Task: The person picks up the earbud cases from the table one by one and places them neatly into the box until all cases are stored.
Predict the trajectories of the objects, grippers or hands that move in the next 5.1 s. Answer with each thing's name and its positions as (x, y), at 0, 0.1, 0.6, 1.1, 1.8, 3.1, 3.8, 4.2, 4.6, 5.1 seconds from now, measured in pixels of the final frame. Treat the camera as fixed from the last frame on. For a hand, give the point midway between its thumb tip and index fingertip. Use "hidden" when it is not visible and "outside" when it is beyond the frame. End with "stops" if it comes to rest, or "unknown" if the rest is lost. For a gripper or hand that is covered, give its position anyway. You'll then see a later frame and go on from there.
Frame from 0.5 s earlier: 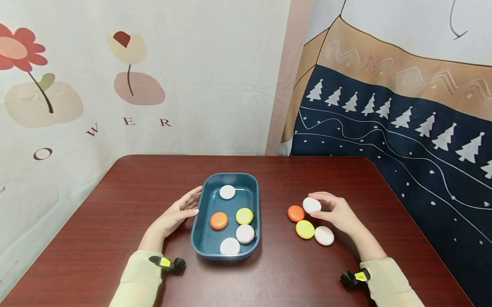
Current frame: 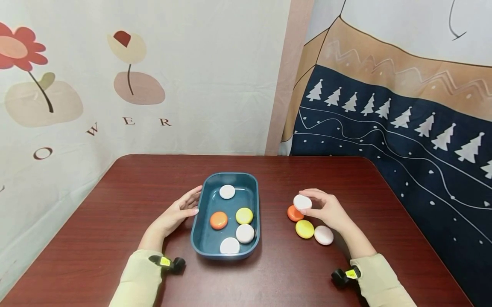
white round earbud case: (302, 202) (299, 201) (286, 198) (274, 194) (256, 192) (243, 199) stops
right hand: (294, 202) (291, 201) (277, 197) (266, 193) (247, 192) (237, 189) (240, 190) (243, 192) (250, 196) (260, 203)

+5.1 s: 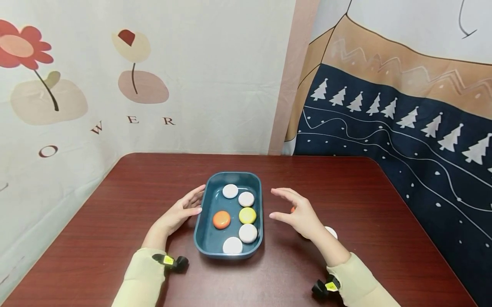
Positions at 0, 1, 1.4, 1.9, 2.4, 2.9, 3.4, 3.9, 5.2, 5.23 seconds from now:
right hand: (264, 203) (285, 210) (292, 214) (298, 219) (301, 223) (301, 227) (300, 230) (300, 231) (297, 225) (297, 225)

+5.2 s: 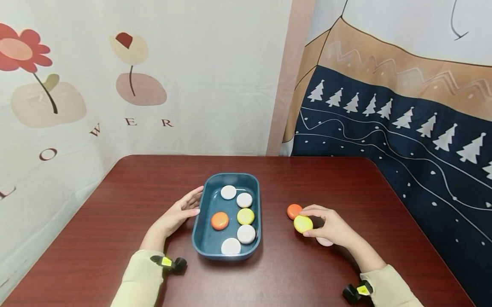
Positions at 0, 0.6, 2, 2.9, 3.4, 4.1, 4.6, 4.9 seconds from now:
yellow round earbud case: (303, 224) (299, 222) (265, 214) (240, 219) (226, 225) (218, 228) (213, 238) (213, 239)
right hand: (295, 225) (290, 222) (256, 215) (230, 221) (216, 228) (207, 231) stops

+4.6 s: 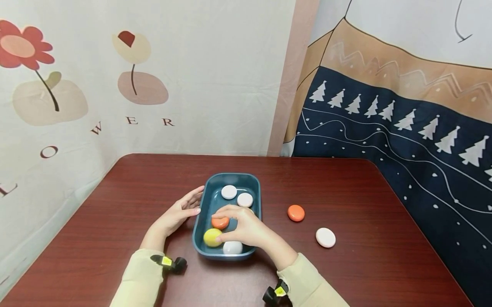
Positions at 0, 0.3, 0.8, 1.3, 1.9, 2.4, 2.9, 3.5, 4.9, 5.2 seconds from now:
right hand: (206, 230) (207, 229) (218, 224) (234, 215) (259, 198) (272, 196) (279, 200) (282, 205) (284, 212) (284, 212)

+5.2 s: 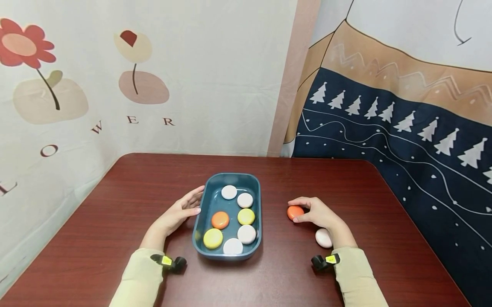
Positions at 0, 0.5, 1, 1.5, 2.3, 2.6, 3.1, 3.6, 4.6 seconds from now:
orange round earbud case: (295, 213) (293, 210) (289, 206) (286, 202) (273, 201) (267, 201) (256, 199) (246, 197) (232, 197)
right hand: (284, 212) (282, 209) (279, 205) (274, 202) (261, 201) (255, 201) (244, 199) (233, 197) (219, 196)

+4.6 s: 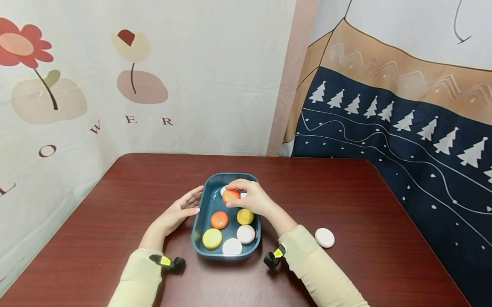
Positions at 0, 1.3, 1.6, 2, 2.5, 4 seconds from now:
right hand: (218, 196) (217, 193) (221, 194) (225, 195) (232, 197) (263, 208)

